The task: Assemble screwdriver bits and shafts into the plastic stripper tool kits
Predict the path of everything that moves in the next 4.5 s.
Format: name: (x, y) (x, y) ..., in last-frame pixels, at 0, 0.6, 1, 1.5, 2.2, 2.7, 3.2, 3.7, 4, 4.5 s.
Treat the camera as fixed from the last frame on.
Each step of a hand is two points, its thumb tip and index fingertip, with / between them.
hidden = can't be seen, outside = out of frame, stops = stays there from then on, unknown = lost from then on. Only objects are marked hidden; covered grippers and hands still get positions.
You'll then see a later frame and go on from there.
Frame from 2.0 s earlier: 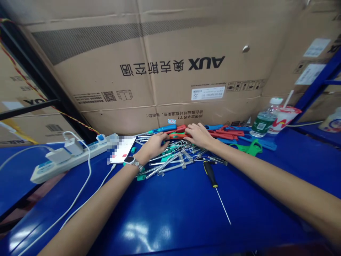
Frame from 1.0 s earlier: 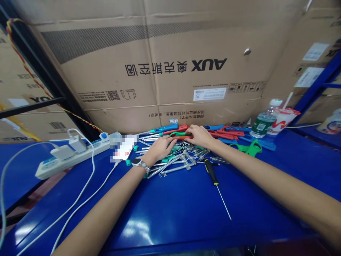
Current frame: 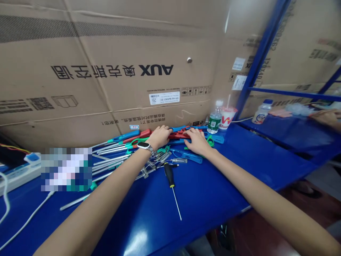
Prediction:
red plastic shell half: (178, 136) (162, 144) (129, 200) (127, 212) (131, 205) (131, 205) (121, 207) (130, 208) stops
red plastic shell half: (178, 134) (161, 142) (121, 205) (112, 222) (91, 205) (84, 205) (119, 185) (133, 148) (126, 154) (123, 159)
left hand: (167, 137)/(172, 135) (148, 146)/(150, 145) (110, 210)/(116, 206) (116, 216)/(120, 202) (104, 189)/(111, 178) (108, 192)/(108, 177) (102, 222)/(104, 205) (111, 170)/(115, 168) (117, 165)/(120, 165) (112, 155)/(116, 152)
right hand: (185, 140)/(182, 135) (173, 146)/(167, 139) (143, 203)/(134, 194) (141, 200)/(137, 198) (136, 173)/(132, 175) (134, 175)/(137, 165) (140, 177)/(143, 171) (141, 147)/(144, 143) (136, 153)/(136, 150) (143, 159)/(141, 152)

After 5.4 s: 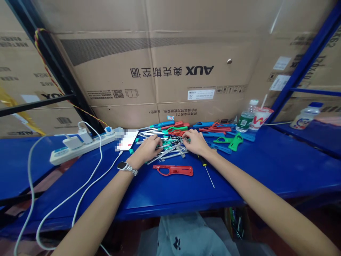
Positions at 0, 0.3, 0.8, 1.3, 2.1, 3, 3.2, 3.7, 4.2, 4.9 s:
metal tube with clear reservoir: hidden (162, 134) (166, 127) (161, 128) (161, 128) (155, 130) (157, 129) (157, 150) (154, 164) (171, 164)
left hand: (163, 147)/(161, 147) (163, 136)/(162, 136) (166, 129)/(166, 129) (161, 129)/(160, 130) (159, 131)/(159, 132) (157, 130)/(158, 130) (157, 132)/(158, 129) (160, 152)/(152, 158) (156, 166)/(150, 170) (173, 170)/(173, 169)
right hand: (184, 140)/(183, 140) (184, 138)/(180, 133) (177, 140)/(177, 139) (175, 137)/(176, 139) (176, 137)/(176, 135) (167, 149)/(164, 143) (168, 150)/(169, 150) (178, 147)/(177, 148) (172, 167)/(179, 170) (175, 164)/(179, 168)

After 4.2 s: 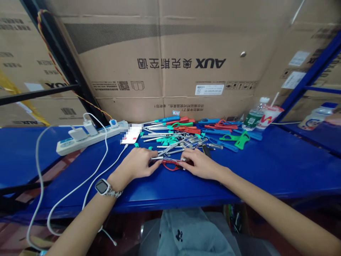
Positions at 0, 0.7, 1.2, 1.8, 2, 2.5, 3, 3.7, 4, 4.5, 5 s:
red plastic shell half: (175, 165) (181, 164) (181, 165) (177, 164) (177, 163) (177, 163) (177, 163) (179, 162) (181, 163) (185, 162) (184, 162)
metal tube with clear reservoir: (160, 159) (176, 159) (177, 159) hidden hidden hidden hidden hidden hidden (140, 160) (139, 162)
left hand: (162, 160)/(155, 164) (179, 166)/(179, 165) (174, 162)/(179, 163) (170, 163)/(178, 166) (169, 167)/(179, 166) (172, 165)/(178, 164) (174, 162)/(179, 163) (177, 171)/(182, 165) (179, 168)/(180, 165) (180, 164)/(181, 162) (181, 157)/(182, 160)
right hand: (178, 163)/(185, 166) (180, 160)/(184, 164) (180, 158)/(184, 162) (177, 160)/(183, 162) (178, 160)/(182, 162) (179, 159)/(181, 162) (180, 156)/(182, 158) (182, 159)/(181, 159) (182, 157)/(180, 155) (185, 162)/(186, 161) (187, 160)/(184, 158)

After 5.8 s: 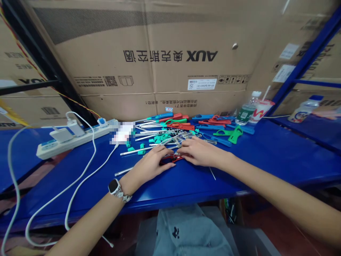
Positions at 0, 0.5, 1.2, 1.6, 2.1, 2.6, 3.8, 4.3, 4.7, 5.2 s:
red plastic shell half: (174, 159) (174, 159) (178, 158) (177, 158) (177, 156) (177, 157) (176, 157) (176, 157) (172, 159) (164, 157)
metal tube with clear reservoir: (126, 171) (125, 172) (131, 159) (131, 159) (129, 160) (130, 160) (129, 160) (130, 160) (148, 159) (148, 159)
left hand: (175, 164)/(175, 154) (175, 163)/(176, 157) (174, 163)/(178, 159) (174, 163)/(178, 159) (177, 159)/(177, 155) (175, 162)/(177, 159) (176, 160)/(176, 153) (177, 160)/(176, 155) (151, 162)/(156, 154) (148, 160)/(157, 158)
right hand: (182, 156)/(179, 156) (179, 154)/(178, 155) (184, 162)/(176, 157) (188, 162)/(174, 157) (188, 161)/(172, 155) (188, 162)/(173, 155) (187, 161)/(175, 155) (188, 161)/(174, 155) (187, 161)/(176, 155) (159, 160)/(155, 155)

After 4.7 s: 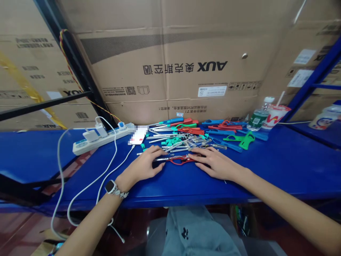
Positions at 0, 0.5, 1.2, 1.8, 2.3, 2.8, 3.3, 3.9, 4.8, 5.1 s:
red plastic shell half: (182, 161) (174, 159) (174, 159) (183, 159) stops
red plastic shell half: (192, 132) (192, 132) (192, 132) (192, 132) (194, 130) (189, 129) (185, 147) (185, 149) hidden hidden
metal tube with clear reservoir: (160, 160) (158, 160) (159, 161) (149, 162) (141, 162) stops
left hand: (164, 162)/(168, 155) (162, 161)/(169, 159) (160, 161)/(169, 158) (183, 145)/(184, 146) (185, 130)/(189, 125) (183, 130)/(185, 127) (174, 140)/(176, 147) (173, 139)/(167, 148) (169, 144)/(170, 144) (169, 141)/(170, 144)
right hand: (197, 164)/(187, 157) (171, 160)/(167, 156) (168, 159)/(165, 156) (200, 143)/(196, 143) (208, 136)/(205, 133) (191, 131)/(192, 128) (182, 151)/(179, 143) (183, 154)/(178, 145) (179, 141)/(176, 140) (176, 138)/(174, 142)

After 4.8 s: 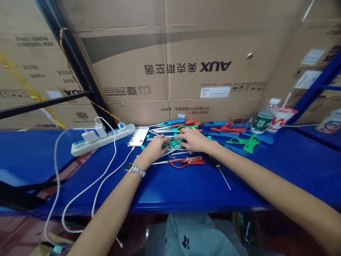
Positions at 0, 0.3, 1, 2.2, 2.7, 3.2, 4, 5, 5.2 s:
small teal plastic trigger: (174, 144) (172, 144) (183, 145) (179, 145) (181, 147) (181, 144) (178, 148) (178, 161) (179, 160)
left hand: (170, 146)/(171, 146) (170, 144)/(171, 146) (181, 147)/(184, 143) (180, 144)/(180, 139) (182, 151)/(184, 141) (181, 147)/(181, 146) (181, 151)/(182, 147) (177, 159)/(178, 160) (177, 159)/(179, 161)
right hand: (181, 143)/(177, 142) (178, 140)/(175, 144) (183, 142)/(185, 139) (178, 142)/(179, 143) (177, 143)/(179, 146) (181, 143)/(180, 146) (180, 151)/(181, 149) (187, 158)/(184, 151) (187, 159)/(185, 152)

